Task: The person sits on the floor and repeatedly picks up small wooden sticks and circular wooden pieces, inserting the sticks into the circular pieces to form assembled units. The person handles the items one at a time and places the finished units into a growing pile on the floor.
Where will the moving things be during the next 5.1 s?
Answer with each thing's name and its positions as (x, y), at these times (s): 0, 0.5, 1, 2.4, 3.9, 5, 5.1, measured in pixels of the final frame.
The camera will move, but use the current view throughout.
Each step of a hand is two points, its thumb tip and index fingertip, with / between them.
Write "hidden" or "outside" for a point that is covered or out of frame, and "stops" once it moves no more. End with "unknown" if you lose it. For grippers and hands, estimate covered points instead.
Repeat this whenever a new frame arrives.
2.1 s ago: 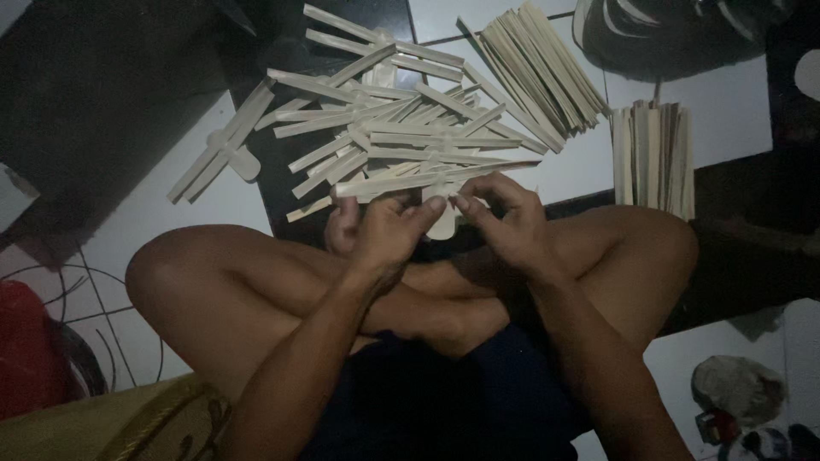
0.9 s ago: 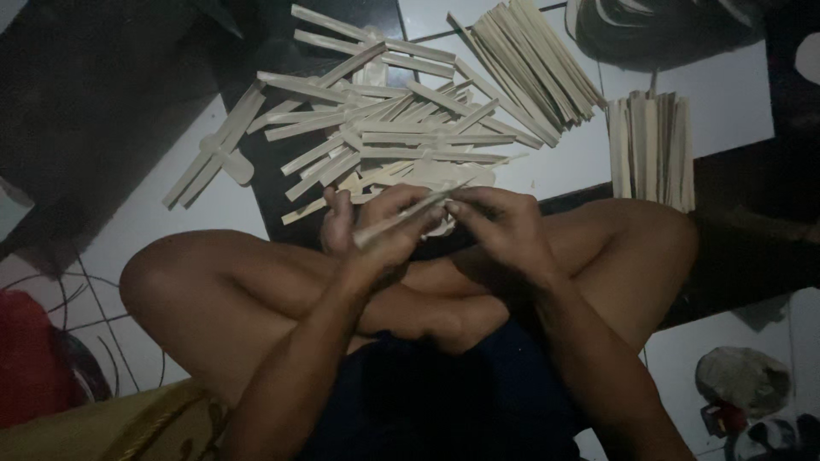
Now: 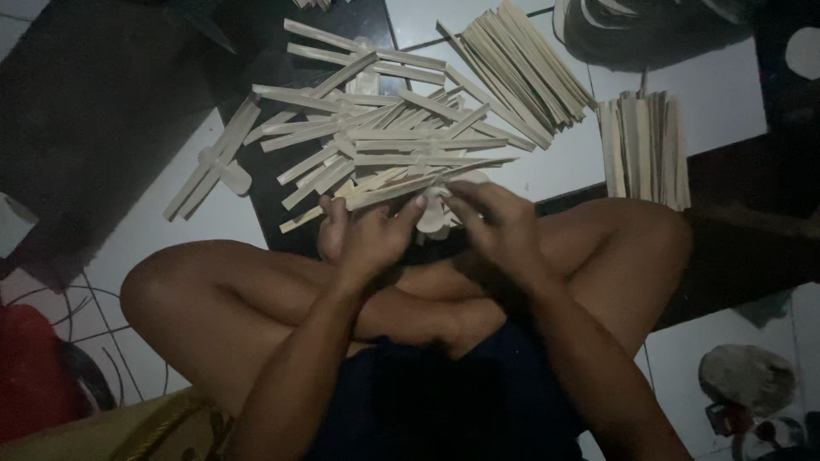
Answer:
oval wooden piece with cross stick: (432, 202) (437, 208) (440, 211) (444, 216) (454, 219) (431, 194) (431, 192)
thin flat wooden stick: hidden hidden hidden (495, 201) (491, 204) (430, 186) (430, 186)
left hand: (422, 201)/(417, 189) (432, 207)/(435, 190) (430, 206)/(432, 196) (434, 213)/(435, 199) (398, 202)/(405, 201) (396, 192)/(419, 188) (401, 186)/(420, 187)
right hand: (452, 204)/(455, 183) (453, 202)/(444, 193) (453, 207)/(446, 199) (451, 210)/(449, 204) (472, 198)/(461, 204) (435, 203)/(445, 189) (433, 199)/(440, 206)

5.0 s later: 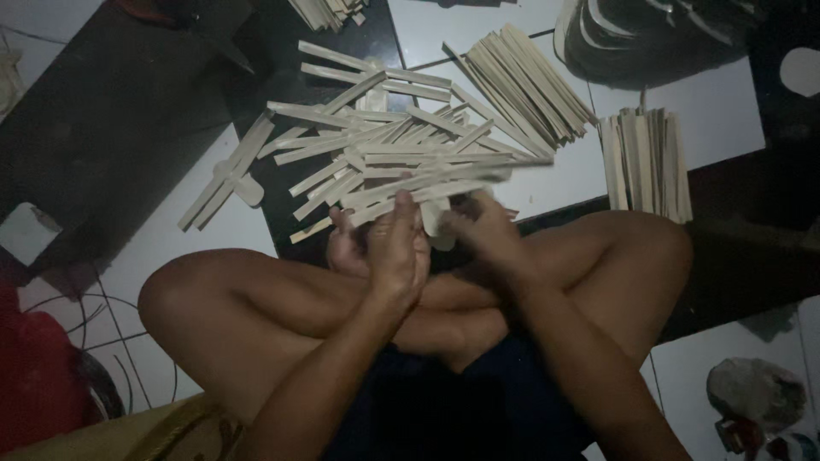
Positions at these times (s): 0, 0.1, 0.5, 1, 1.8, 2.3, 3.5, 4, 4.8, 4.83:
oval wooden piece with cross stick: (434, 202) (434, 201) (440, 199) (437, 200) (424, 191) (441, 238) (266, 163) (196, 191) stops
thin flat wooden stick: (433, 195) (433, 194) (438, 194) (432, 194) (422, 191) (443, 241) (257, 162) (197, 193) stops
left hand: (401, 201)/(423, 197) (406, 196)/(423, 196) (421, 199)/(434, 189) (432, 203)/(433, 184) (400, 179)/(407, 179) (457, 235)/(457, 236) (244, 142)/(264, 164) (333, 177)/(325, 159) (426, 182)/(409, 162) (423, 179)/(409, 165)
right hand: (439, 211)/(448, 198) (437, 207)/(444, 214) (449, 203)/(438, 196) (469, 178)/(455, 194) (503, 164)/(500, 155) (443, 203)/(440, 206) (490, 168)/(483, 165) (462, 164)/(460, 144) (464, 169)/(464, 157) (470, 161)/(470, 147)

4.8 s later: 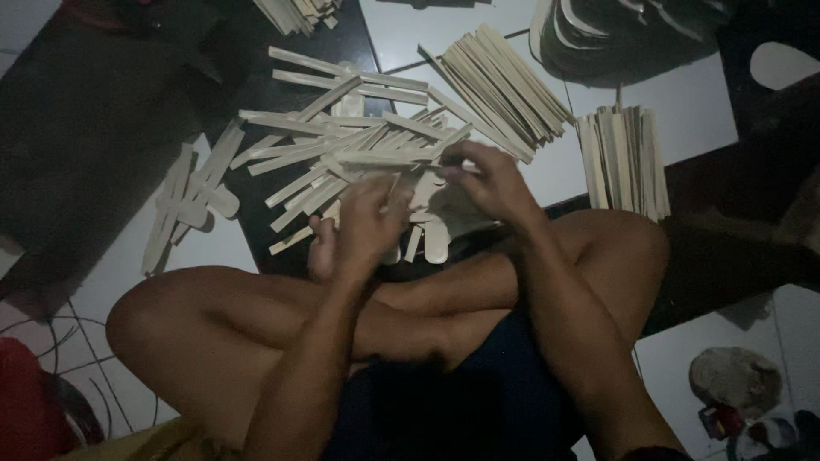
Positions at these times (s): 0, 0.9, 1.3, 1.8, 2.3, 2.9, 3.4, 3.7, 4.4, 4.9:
oval wooden piece with cross stick: (391, 164) (343, 154) (363, 146) (380, 169) (412, 193) (393, 193) (401, 199) (411, 203) (412, 212) (414, 213)
thin flat wooden stick: hidden (486, 116) (432, 194) (476, 192) (458, 196) (460, 196) (440, 200) (446, 208) (468, 209) (486, 210)
left hand: (406, 186)/(391, 173) (360, 178)/(358, 174) (361, 170)/(370, 167) (381, 177)/(393, 171) (412, 200)/(414, 193) (394, 196)/(393, 191) (398, 205)/(406, 196) (405, 212)/(406, 206) (414, 219)/(414, 210) (416, 221)/(418, 196)
right hand: (453, 165)/(453, 151) (493, 148)/(492, 140) (471, 211)/(465, 194) (537, 170)/(534, 161) (444, 197)/(436, 178) (419, 207)/(414, 184) (427, 203)/(425, 194) (438, 211)/(434, 208) (425, 211)/(424, 204) (430, 211)/(429, 197)

